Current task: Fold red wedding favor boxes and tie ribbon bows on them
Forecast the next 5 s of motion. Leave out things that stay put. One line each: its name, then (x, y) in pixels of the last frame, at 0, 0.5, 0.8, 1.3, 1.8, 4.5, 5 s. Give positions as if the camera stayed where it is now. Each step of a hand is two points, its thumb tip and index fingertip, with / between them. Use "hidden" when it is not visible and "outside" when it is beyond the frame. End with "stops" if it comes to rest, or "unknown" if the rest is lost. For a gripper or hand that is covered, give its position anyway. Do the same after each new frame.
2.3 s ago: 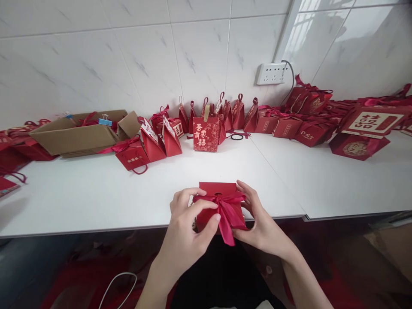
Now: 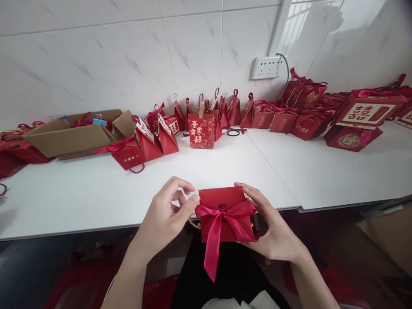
red favor box with satin bow: (225, 215) (226, 212) (224, 204) (235, 209) (350, 206) hidden hidden
left hand: (196, 196)/(193, 198) (201, 205)/(195, 220) (237, 227)/(243, 228) (219, 218)/(221, 225) (253, 178)/(245, 189) (345, 288)/(347, 279) (320, 277)/(334, 272)
right hand: (238, 233)/(241, 189) (238, 230)/(242, 186) (238, 225)/(247, 184) (244, 228)/(264, 186) (346, 231)/outside unknown

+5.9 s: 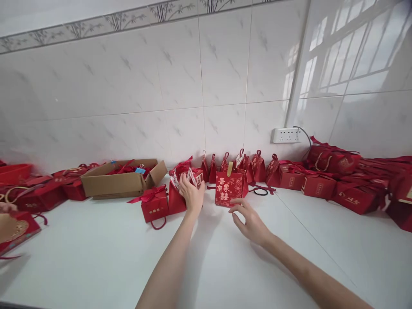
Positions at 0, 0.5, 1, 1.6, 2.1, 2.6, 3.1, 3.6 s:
red favor box with white couple illustration: (194, 184) (226, 212) (261, 228) (263, 224) (262, 228) (261, 235) stops
left hand: (199, 182)/(187, 174) (216, 193)/(214, 197) (253, 206)/(252, 208) (253, 215)/(257, 210) (256, 217)/(252, 203) (253, 210)/(253, 224) (253, 209)/(253, 223) (254, 218)/(256, 223)
right hand: (236, 216)/(232, 217) (253, 205)/(253, 191) (254, 200)/(254, 205) (261, 211)/(261, 213) (264, 216)/(264, 223) (260, 224)/(260, 213) (262, 218)/(261, 216) (264, 219)/(263, 221)

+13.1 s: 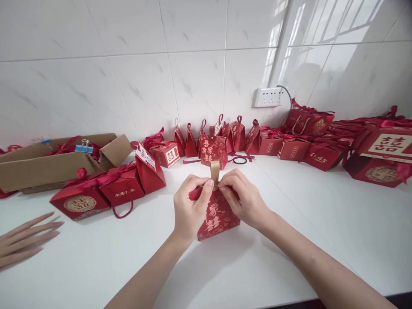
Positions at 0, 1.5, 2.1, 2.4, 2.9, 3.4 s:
left hand: (209, 181)/(212, 187) (213, 186)/(214, 189) (216, 188)/(215, 190) stops

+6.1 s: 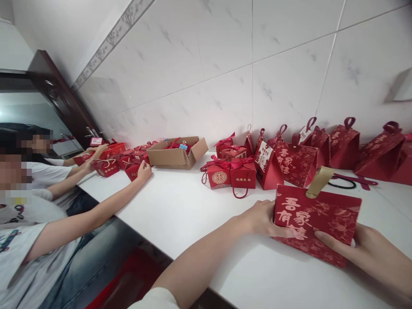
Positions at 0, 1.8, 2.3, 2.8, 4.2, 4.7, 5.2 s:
red floral favor box with gold loop: (313, 223) (314, 211) (312, 205) (305, 205) outside hidden hidden
left hand: (300, 238)/(296, 211) (279, 186)/(292, 194) (268, 182)/(286, 191) (284, 214)/(258, 178) unknown
right hand: (312, 228)/(312, 227) (327, 222)/(325, 238) (310, 224)/(317, 232) (322, 233)/(309, 216) outside unknown

